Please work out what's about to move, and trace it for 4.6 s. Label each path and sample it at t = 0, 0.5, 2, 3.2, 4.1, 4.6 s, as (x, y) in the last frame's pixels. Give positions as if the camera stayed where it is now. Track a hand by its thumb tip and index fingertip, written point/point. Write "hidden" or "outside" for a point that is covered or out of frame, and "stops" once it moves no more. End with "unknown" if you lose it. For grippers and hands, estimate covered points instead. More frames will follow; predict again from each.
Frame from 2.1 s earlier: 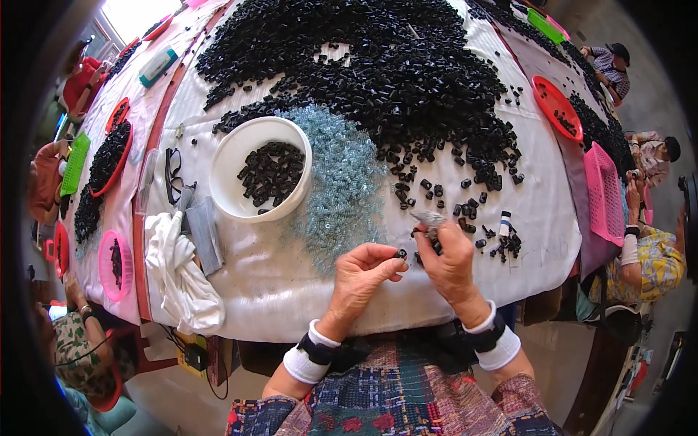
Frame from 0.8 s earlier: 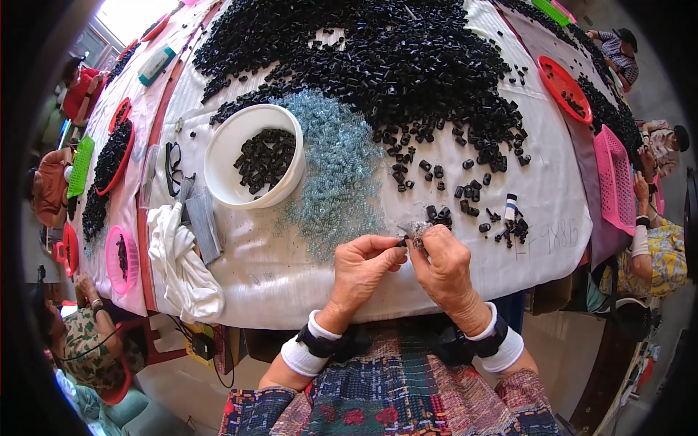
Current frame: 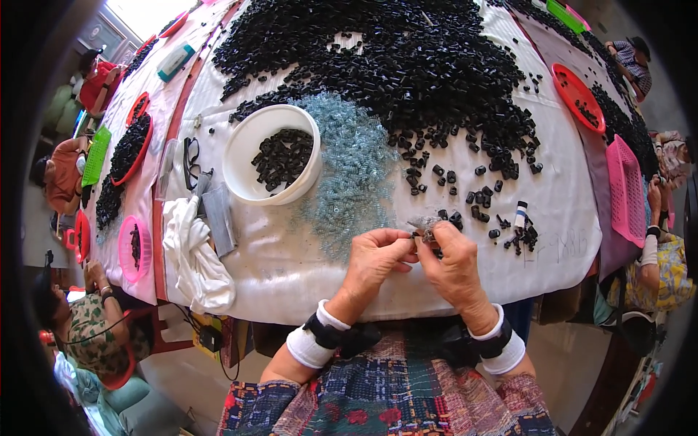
pointed metal tool with gray wrapped handle: (424, 228) (417, 228) (419, 244) (412, 218) (447, 203) (437, 192)
small black plastic cap: (413, 239) (411, 239) (416, 253) (408, 234) (394, 246) (395, 242)
left hand: (411, 238)/(410, 238) (405, 238)/(409, 236) (404, 244)/(409, 250) (403, 237)/(406, 233) (388, 244)/(390, 240) (390, 247)/(389, 238)
right hand: (420, 245)/(426, 233) (403, 258)/(416, 237) (410, 259)/(423, 254) (411, 247)/(408, 224) (450, 226)/(441, 208) (439, 212)/(441, 201)

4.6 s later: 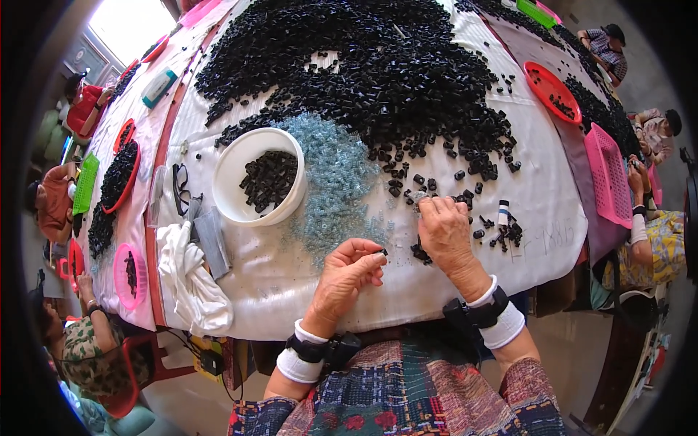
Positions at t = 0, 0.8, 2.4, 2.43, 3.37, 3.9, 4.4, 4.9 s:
pointed metal tool with gray wrapped handle: (420, 201) (431, 209) (428, 235) (426, 237) (419, 229) (410, 245) (422, 238) (409, 242)
small black plastic cap: (383, 252) (404, 249) (403, 249) (401, 249) (397, 249) stops
left hand: (379, 257)/(377, 248) (399, 255)/(399, 243) (402, 256)/(400, 248) (401, 256)/(399, 248) (395, 256)/(394, 247) stops
right hand: (424, 219)/(424, 208) (419, 238)/(422, 215) (418, 252)/(420, 236) (417, 252)/(418, 236) (409, 250)/(410, 232) (406, 258)/(401, 245) (413, 255)/(411, 239) (404, 256)/(402, 240)

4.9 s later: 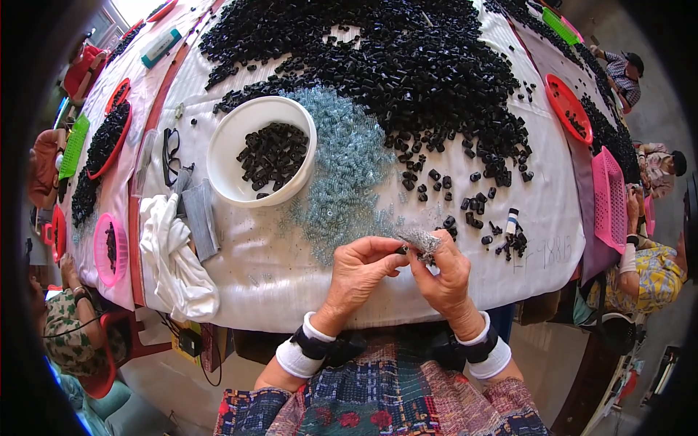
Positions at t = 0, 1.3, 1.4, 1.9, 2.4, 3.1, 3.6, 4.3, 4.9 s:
pointed metal tool with gray wrapped handle: (420, 240) (481, 209) (480, 206) (448, 187) (457, 204) (442, 192) (418, 231) (433, 216) (437, 223)
right hand: (413, 254)/(414, 238) (475, 222)/(476, 219) (473, 218)/(475, 217) (454, 202)/(452, 192) (456, 215)/(455, 205) (449, 207)/(445, 197) (421, 245)/(419, 234) (425, 244)/(424, 228) (418, 245)/(422, 231)

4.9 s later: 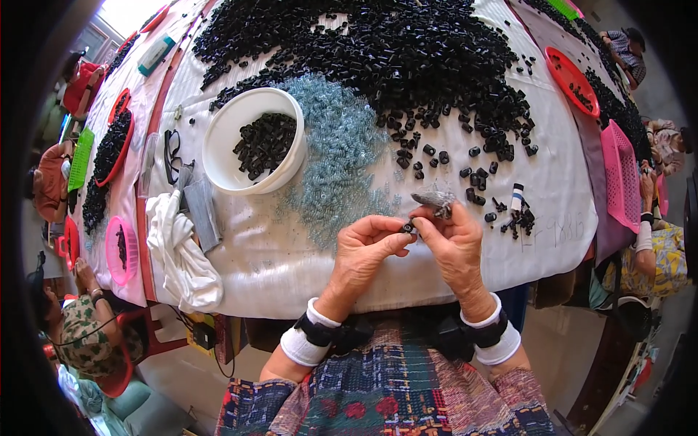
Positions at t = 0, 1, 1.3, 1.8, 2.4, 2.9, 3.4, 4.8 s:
pointed metal tool with gray wrapped handle: (434, 201) (428, 215) (425, 211) (426, 212) (416, 210) (415, 221) (422, 222) (434, 173)
left hand: (403, 235)/(403, 224) (406, 235)/(406, 227) (408, 231)/(408, 225) (411, 230)/(413, 228) (401, 223)/(405, 220) (403, 229)/(406, 229) (404, 231)/(407, 231) (255, 168)/(274, 150)
right hand: (416, 224)/(420, 209) (422, 229)/(426, 225) (422, 225)/(426, 222) (425, 227)/(430, 225) (403, 250)/(412, 216) (403, 245)/(418, 237) (409, 244)/(425, 236) (434, 200)/(437, 193)

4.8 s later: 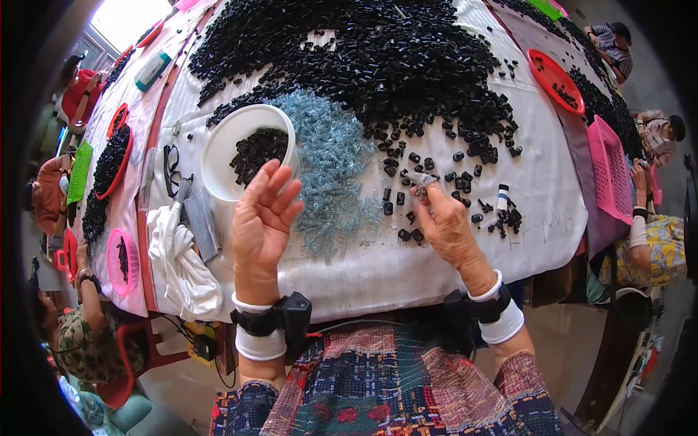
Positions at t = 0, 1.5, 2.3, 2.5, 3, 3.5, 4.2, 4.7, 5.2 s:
pointed metal tool with gray wrapped handle: (420, 180) (394, 208) (410, 203) (410, 203) (414, 211) (425, 201) (459, 199) (454, 203) (461, 209)
left hand: (251, 181)/(268, 164) (376, 224)/(386, 223) (389, 230)/(393, 228) (391, 230)/(397, 232) (390, 223)/(398, 246) (397, 221)/(402, 234) (386, 193)/(371, 191) (383, 196)/(374, 193) (386, 203)/(378, 184)
right hand: (421, 205)/(424, 199) (398, 232)/(392, 214) (401, 229)/(405, 216) (403, 228)/(405, 219) (403, 232)/(405, 217) (411, 220)/(414, 211) (444, 215)/(449, 206) (441, 221)/(445, 211) (448, 225)/(452, 219)

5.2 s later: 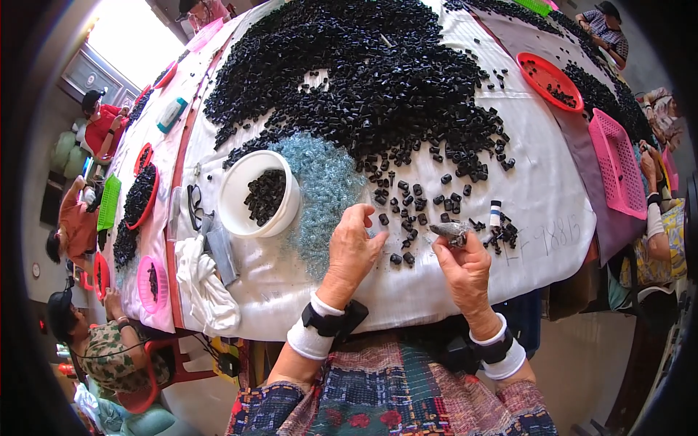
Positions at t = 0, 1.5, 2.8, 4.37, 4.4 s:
pointed metal tool with gray wrapped handle: (449, 230) (448, 244) (425, 252) (432, 226) (431, 231)
small black plastic cap: (383, 219) (394, 235) (404, 267) (356, 256) (357, 256)
left hand: (382, 230)/(373, 213) (396, 241)/(393, 227) (404, 274)/(403, 264) (356, 263)/(356, 256) (356, 263)/(357, 256)
right hand: (437, 247)/(440, 240) (436, 262)/(439, 251) (414, 266)/(417, 253) (435, 241)/(424, 229) (436, 244)/(425, 233)

